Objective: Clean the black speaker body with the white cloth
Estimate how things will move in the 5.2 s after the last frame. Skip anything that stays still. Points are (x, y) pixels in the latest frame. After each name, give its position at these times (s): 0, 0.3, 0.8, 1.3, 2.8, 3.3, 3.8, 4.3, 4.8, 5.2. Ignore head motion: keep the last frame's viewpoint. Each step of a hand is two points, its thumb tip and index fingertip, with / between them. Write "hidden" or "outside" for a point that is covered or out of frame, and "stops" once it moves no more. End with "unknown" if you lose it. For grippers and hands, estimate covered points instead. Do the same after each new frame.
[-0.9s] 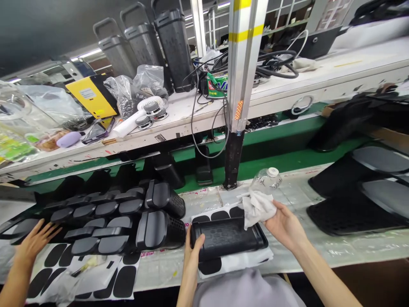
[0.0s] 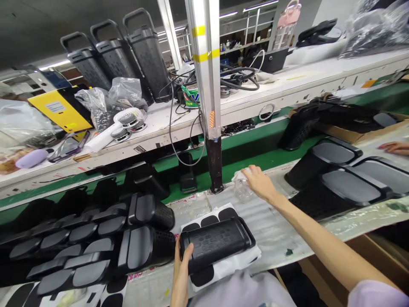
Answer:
black speaker body with handle: (215, 241) (215, 241) (216, 238) (217, 234) (209, 230) (215, 237) stops
white cloth: (241, 177) (252, 176) (268, 174) (292, 172) (214, 219) (240, 209) (249, 225) (234, 225) (246, 215) (236, 222)
clear plastic bottle with white cap: (243, 188) (246, 184) (249, 180) (253, 174) (249, 186) stops

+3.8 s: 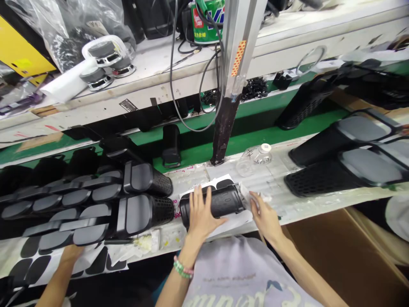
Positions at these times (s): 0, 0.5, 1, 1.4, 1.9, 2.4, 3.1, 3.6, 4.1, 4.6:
white cloth: (251, 197) (237, 197) (250, 188) (238, 193) (234, 192) (235, 197) (251, 192) (229, 184) (242, 181) (248, 200)
left hand: (223, 218)/(208, 189) (227, 210)/(218, 188) (226, 211)/(217, 187) (226, 214)/(213, 186) (226, 211)/(214, 187) (226, 211)/(213, 187) (226, 211)/(213, 187) (225, 210)/(213, 187) (226, 213)/(213, 188) (228, 201)/(222, 190)
right hand: (252, 202)/(249, 194) (239, 216)/(231, 194) (246, 196)/(243, 185) (240, 210)/(233, 194) (239, 215)/(226, 192) (237, 215)/(225, 196) (245, 196)/(239, 192) (227, 206)/(214, 199) (249, 183)/(245, 179) (258, 194)/(256, 185)

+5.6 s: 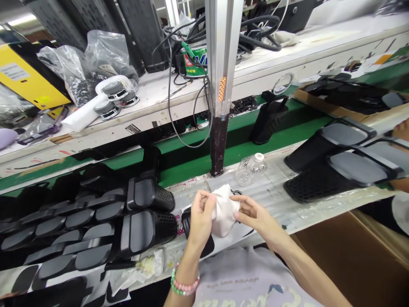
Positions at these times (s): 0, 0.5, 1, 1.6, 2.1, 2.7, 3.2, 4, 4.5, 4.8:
black speaker body with handle: (210, 217) (210, 217) (210, 217) (210, 217) (210, 217) (218, 214) (214, 215) (211, 215) stops
white cloth: (224, 211) (232, 233) (237, 220) (232, 215) (233, 208) (259, 150) (265, 155) (277, 164) (230, 199) (231, 202)
left hand: (213, 194)/(211, 203) (218, 193)/(213, 201) (212, 189)/(210, 195) (224, 198)/(219, 205) (220, 198)/(214, 193) (211, 206)/(211, 205) (209, 205)/(209, 203) (214, 210)/(208, 201) (226, 222)/(215, 199) (206, 197)/(208, 203)
right hand: (233, 211)/(229, 199) (240, 227)/(234, 231) (239, 203)/(232, 205) (240, 202)/(235, 203) (243, 207)/(243, 189) (251, 161)/(248, 155) unknown

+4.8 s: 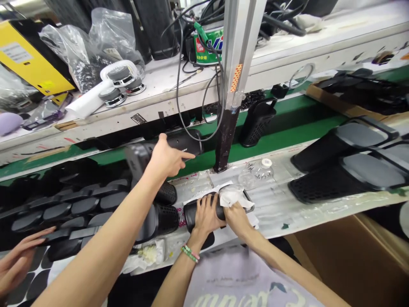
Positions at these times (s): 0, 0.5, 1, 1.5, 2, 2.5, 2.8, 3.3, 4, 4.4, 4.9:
white cloth: (235, 198) (236, 196) (239, 185) (232, 193) (231, 193) (232, 192) (230, 191) (230, 191) (248, 212) stops
left hand: (211, 193)/(212, 198) (227, 220)/(218, 195) stops
right hand: (230, 213)/(222, 212) (230, 211)/(219, 198) (239, 193)/(232, 187) (235, 207)/(224, 200) (234, 206)/(223, 200) (234, 203)/(224, 198) (232, 201)/(223, 197) (232, 204)/(223, 200) (228, 199)/(222, 190) stops

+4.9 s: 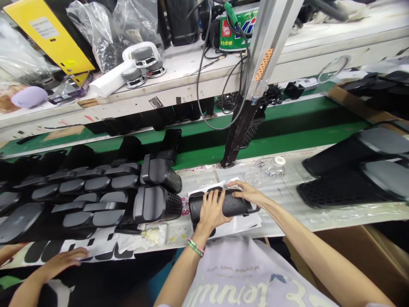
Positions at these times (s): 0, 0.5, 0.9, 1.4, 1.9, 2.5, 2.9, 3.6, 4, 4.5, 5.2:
white cloth: (252, 206) (252, 206) (252, 206) (240, 192) (238, 193) (275, 202) (252, 203) (261, 204) (252, 203) (248, 195) (250, 199)
right hand: (234, 194)/(228, 186) (234, 195)/(227, 187) (233, 194)/(227, 187) (239, 209)/(227, 200) (234, 205)/(225, 193) (269, 205)/(265, 195) (247, 214)/(235, 199) (256, 210)/(250, 199) (247, 214)/(237, 199) stops

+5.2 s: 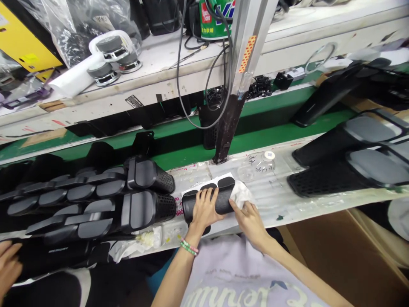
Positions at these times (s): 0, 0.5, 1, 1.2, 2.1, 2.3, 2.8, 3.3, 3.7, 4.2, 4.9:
white cloth: (242, 194) (239, 192) (236, 187) (230, 181) (225, 181) stops
right hand: (239, 207)/(229, 197) (229, 203)/(220, 192) (227, 192)/(221, 186) (234, 183)/(230, 178) (226, 191)/(226, 175) stops

